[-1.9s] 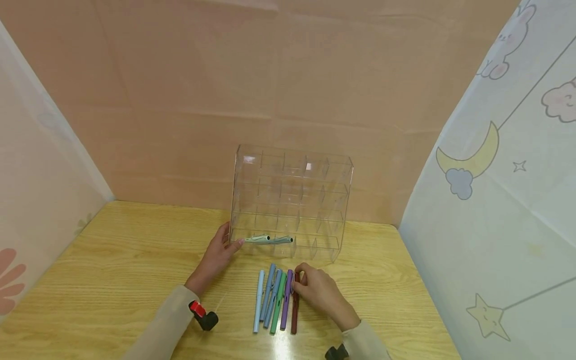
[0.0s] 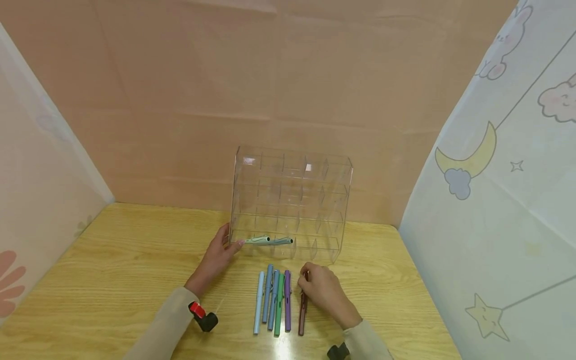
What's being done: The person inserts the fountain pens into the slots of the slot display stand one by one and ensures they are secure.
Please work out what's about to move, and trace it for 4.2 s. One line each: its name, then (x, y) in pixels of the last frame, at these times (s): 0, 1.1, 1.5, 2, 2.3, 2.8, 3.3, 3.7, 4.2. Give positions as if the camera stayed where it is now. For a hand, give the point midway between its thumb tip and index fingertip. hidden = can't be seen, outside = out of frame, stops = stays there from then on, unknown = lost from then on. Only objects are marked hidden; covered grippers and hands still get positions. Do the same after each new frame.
dark red fountain pen: (303, 304) (307, 296) (309, 293) (311, 286) (313, 278) (314, 268) (316, 257) (317, 246) (312, 241)
right hand: (306, 282) (316, 274) (318, 273) (321, 273) (324, 269) (329, 261) (335, 253) (337, 245) (331, 243)

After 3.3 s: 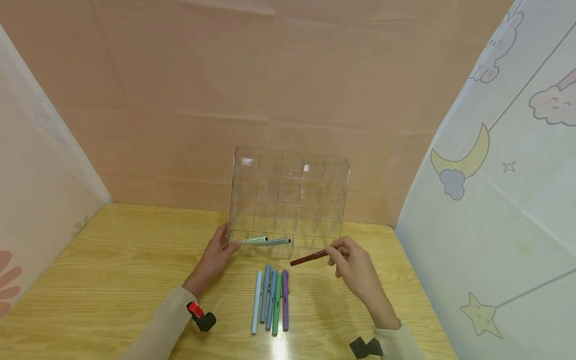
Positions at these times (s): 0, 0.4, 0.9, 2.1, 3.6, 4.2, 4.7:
dark red fountain pen: (314, 256) (315, 245) (310, 241) (299, 243) (294, 244) stops
right hand: (333, 253) (335, 245) (328, 242) (313, 245) (309, 246) (311, 246) (316, 246)

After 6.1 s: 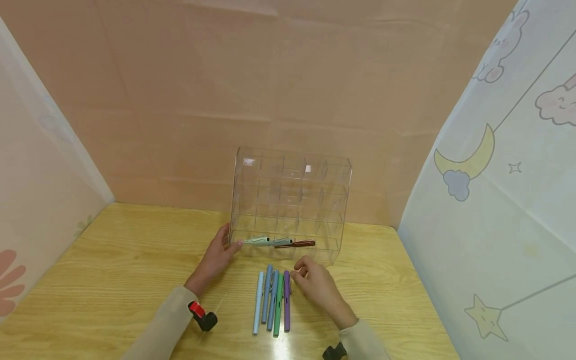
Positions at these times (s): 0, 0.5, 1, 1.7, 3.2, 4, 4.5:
purple fountain pen: (287, 301) (287, 301) (287, 301) (292, 302) (303, 292) (312, 273) (319, 265)
right hand: (297, 276) (290, 279) (289, 280) (294, 282) (310, 271) (323, 260) (329, 257)

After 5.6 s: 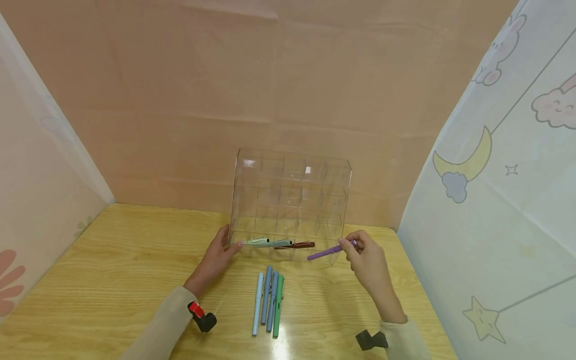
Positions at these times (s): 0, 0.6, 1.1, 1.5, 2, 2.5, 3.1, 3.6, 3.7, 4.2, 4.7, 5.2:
purple fountain pen: (332, 250) (336, 244) (329, 246) (324, 247) (321, 246) stops
right hand: (347, 245) (350, 243) (342, 246) (336, 246) (333, 247) (332, 246) (331, 248) (331, 248) (330, 248) (332, 248) (339, 243) (317, 260)

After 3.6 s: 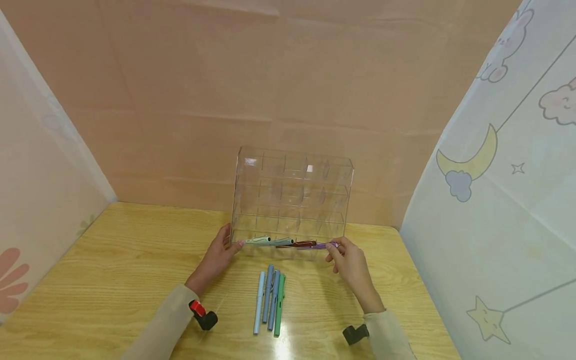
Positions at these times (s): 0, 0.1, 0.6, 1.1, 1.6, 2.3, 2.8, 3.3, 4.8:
green fountain pen: (279, 304) (279, 304) (279, 304) (279, 304) (279, 304) (279, 304) (279, 304) (280, 305) (296, 303)
right hand: (332, 248) (332, 248) (334, 247) (341, 243) (318, 260) (290, 281) (281, 284) (282, 286) (298, 278)

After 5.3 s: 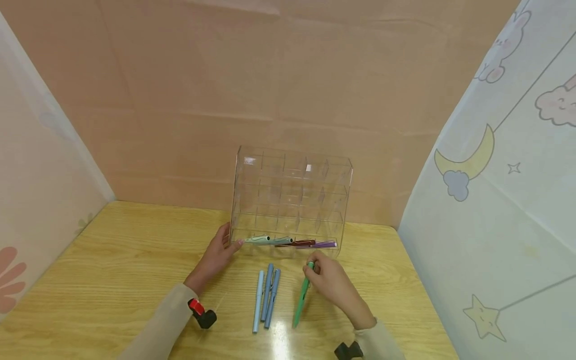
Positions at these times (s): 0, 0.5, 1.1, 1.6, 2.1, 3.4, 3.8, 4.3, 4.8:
green fountain pen: (303, 294) (311, 288) (328, 277) (337, 266) (345, 253) (352, 243) (346, 245) (341, 246) (339, 245)
right hand: (308, 272) (318, 269) (334, 262) (343, 255) (355, 248) (365, 241) (358, 242) (353, 244) (352, 245)

